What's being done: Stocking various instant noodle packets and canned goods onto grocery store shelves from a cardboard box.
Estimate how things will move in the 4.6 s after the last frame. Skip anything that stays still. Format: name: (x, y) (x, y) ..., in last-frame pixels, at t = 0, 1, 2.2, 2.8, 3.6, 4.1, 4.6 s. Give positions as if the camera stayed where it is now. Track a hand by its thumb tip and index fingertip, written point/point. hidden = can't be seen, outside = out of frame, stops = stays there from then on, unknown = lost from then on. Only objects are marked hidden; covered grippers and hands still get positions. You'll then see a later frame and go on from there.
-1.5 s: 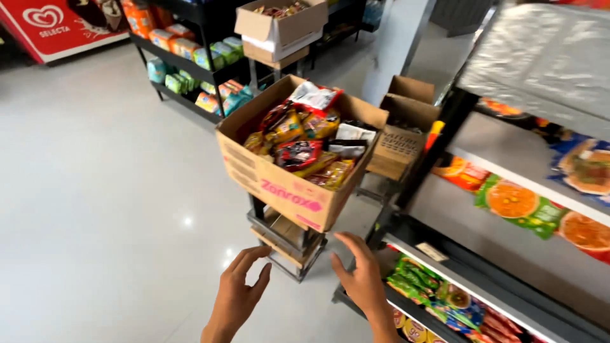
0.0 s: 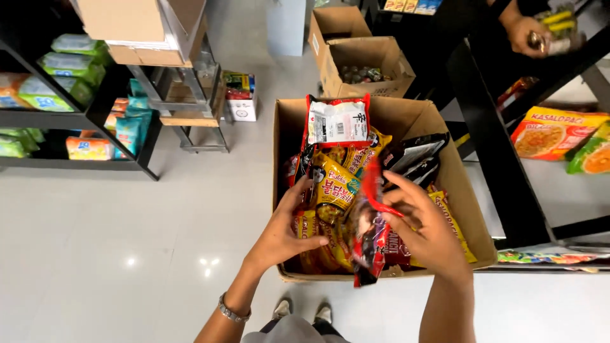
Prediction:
red Shin Ramyun packet: (370, 224) (253, 216) outside outside outside outside outside
red Shin Ramyun packet: hidden (301, 171) outside outside outside outside outside
left hand: (326, 240)/(307, 178) (256, 227)/(249, 215) outside outside outside outside outside
right hand: (387, 216)/(390, 176) (296, 192)/(306, 187) outside outside outside outside outside

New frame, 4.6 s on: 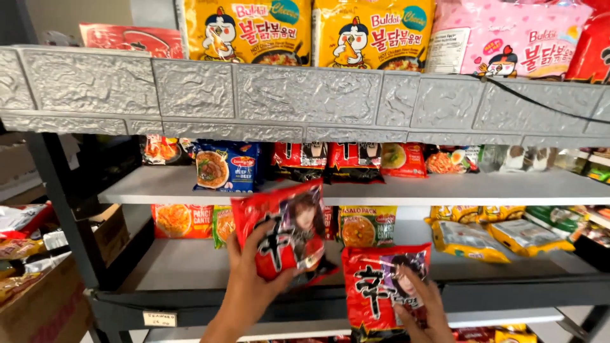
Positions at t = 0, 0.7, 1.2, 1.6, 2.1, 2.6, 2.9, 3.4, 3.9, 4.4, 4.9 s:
red Shin Ramyun packet: (283, 234) (306, 154) (301, 158) (303, 168) (297, 168) stops
red Shin Ramyun packet: (386, 289) (380, 172) (356, 158) (352, 167) (358, 170) stops
red Shin Ramyun packet: (19, 221) (19, 221) (19, 221) (19, 221) (19, 221) (19, 221) (19, 221) (19, 221) (23, 217) (4, 234) outside
left hand: (294, 273)/(268, 224) (301, 161)/(300, 136) (303, 169)/(308, 140) (307, 178)/(308, 145) outside outside outside outside outside outside outside
right hand: (397, 304)/(406, 270) (389, 176)/(399, 146) (352, 170)/(358, 137) (344, 180)/(343, 149) outside outside outside outside outside outside outside

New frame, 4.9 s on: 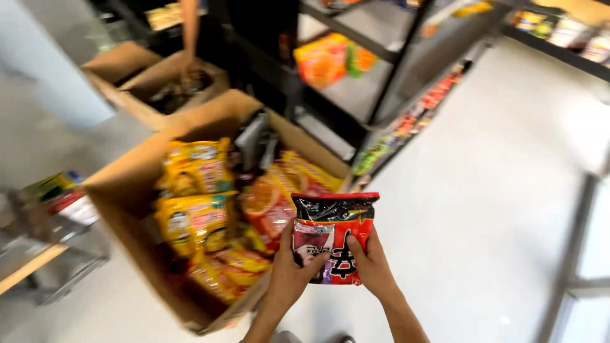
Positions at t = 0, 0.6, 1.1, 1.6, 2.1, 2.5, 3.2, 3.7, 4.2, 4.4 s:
red Shin Ramyun packet: (333, 238) (527, 249) (581, 144) (582, 81) (526, 63) (518, 72) (495, 24) outside outside outside
left hand: (326, 255)/(300, 219) (531, 240)/(518, 223) (581, 133)/(568, 122) (592, 73)/(595, 35) (537, 68)/(517, 67) (534, 83)/(530, 65) (496, 50)/(507, 24) outside outside outside
right hand: (350, 238)/(351, 220) (559, 252)/(561, 238) (596, 155)/outside (602, 88)/outside (562, 57)/(582, 19) (524, 78)/(521, 60) (498, 42)/(512, 16) outside outside outside

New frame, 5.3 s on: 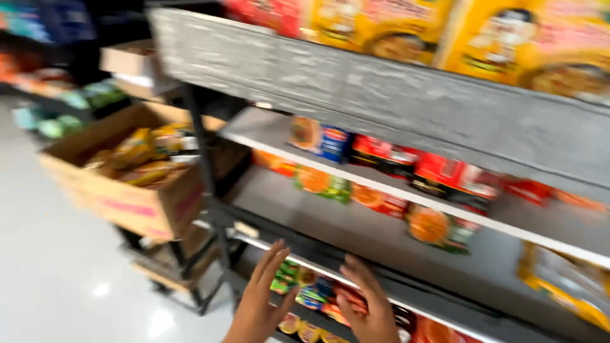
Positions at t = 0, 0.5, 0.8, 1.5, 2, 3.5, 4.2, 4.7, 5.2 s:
orange Pancit Canton packet: hidden hidden hidden hidden (62, 126) (68, 114) (23, 104) (33, 121) (35, 190)
orange Pancit Canton packet: hidden hidden hidden hidden hidden hidden hidden (84, 123) (38, 182)
left hand: (297, 289)/(289, 251) (21, 304)/(33, 301) outside (18, 128)/(19, 121) (61, 120)/(69, 117) (55, 115)/(66, 111) (7, 102)/(19, 101) (16, 115)/(36, 116) (23, 176)/(65, 175)
right hand: (340, 292)/(345, 266) (113, 267)/(111, 266) (50, 247)/(53, 251) (62, 132)/(70, 134) (74, 122)/(87, 122) (83, 109)/(88, 109) (101, 161)/(107, 159) (84, 128)/(90, 127) (14, 192)/(44, 185)

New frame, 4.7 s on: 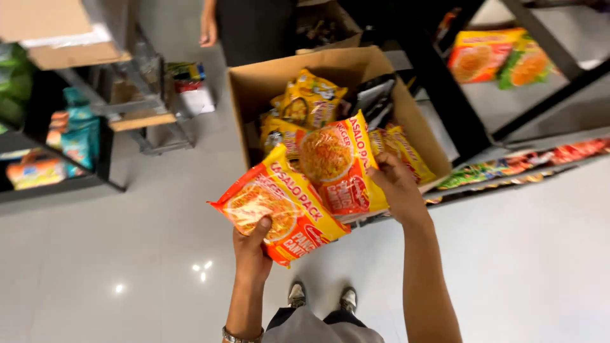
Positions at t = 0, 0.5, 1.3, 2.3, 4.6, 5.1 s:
orange Pancit Canton packet: (279, 208) (464, 269) outside outside hidden hidden
orange Pancit Canton packet: (341, 167) (520, 261) outside outside (535, 87) (469, 69)
left hand: (265, 217)/(259, 199) (456, 268)/(444, 235) outside outside unknown
right hand: (367, 173)/(368, 167) (531, 287)/(520, 259) outside outside (555, 89)/(557, 74) (488, 71)/(491, 58)

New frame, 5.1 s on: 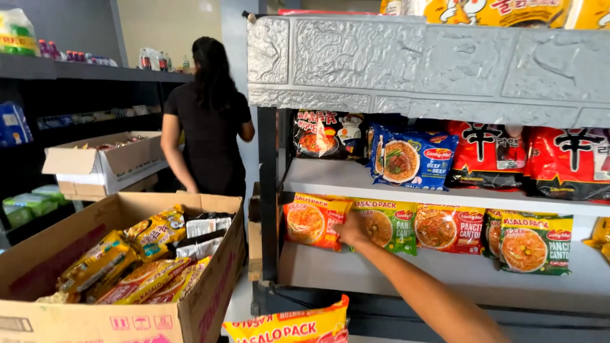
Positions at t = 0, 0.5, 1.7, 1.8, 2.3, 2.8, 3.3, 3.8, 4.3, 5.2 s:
orange Pancit Canton packet: hidden (299, 334) (313, 229) (312, 229) (317, 235) stops
orange Pancit Canton packet: hidden hidden hidden hidden hidden hidden (33, 307) (33, 307) (32, 305) (30, 204)
right hand: (333, 225)/(338, 215) (337, 226)/(341, 236) (329, 239)/(333, 223) (329, 238)/(332, 221) (391, 298)/(373, 302) outside (11, 312)/(15, 298) (28, 239)/(40, 234) (26, 302)/(52, 294) (15, 197)/(48, 173)

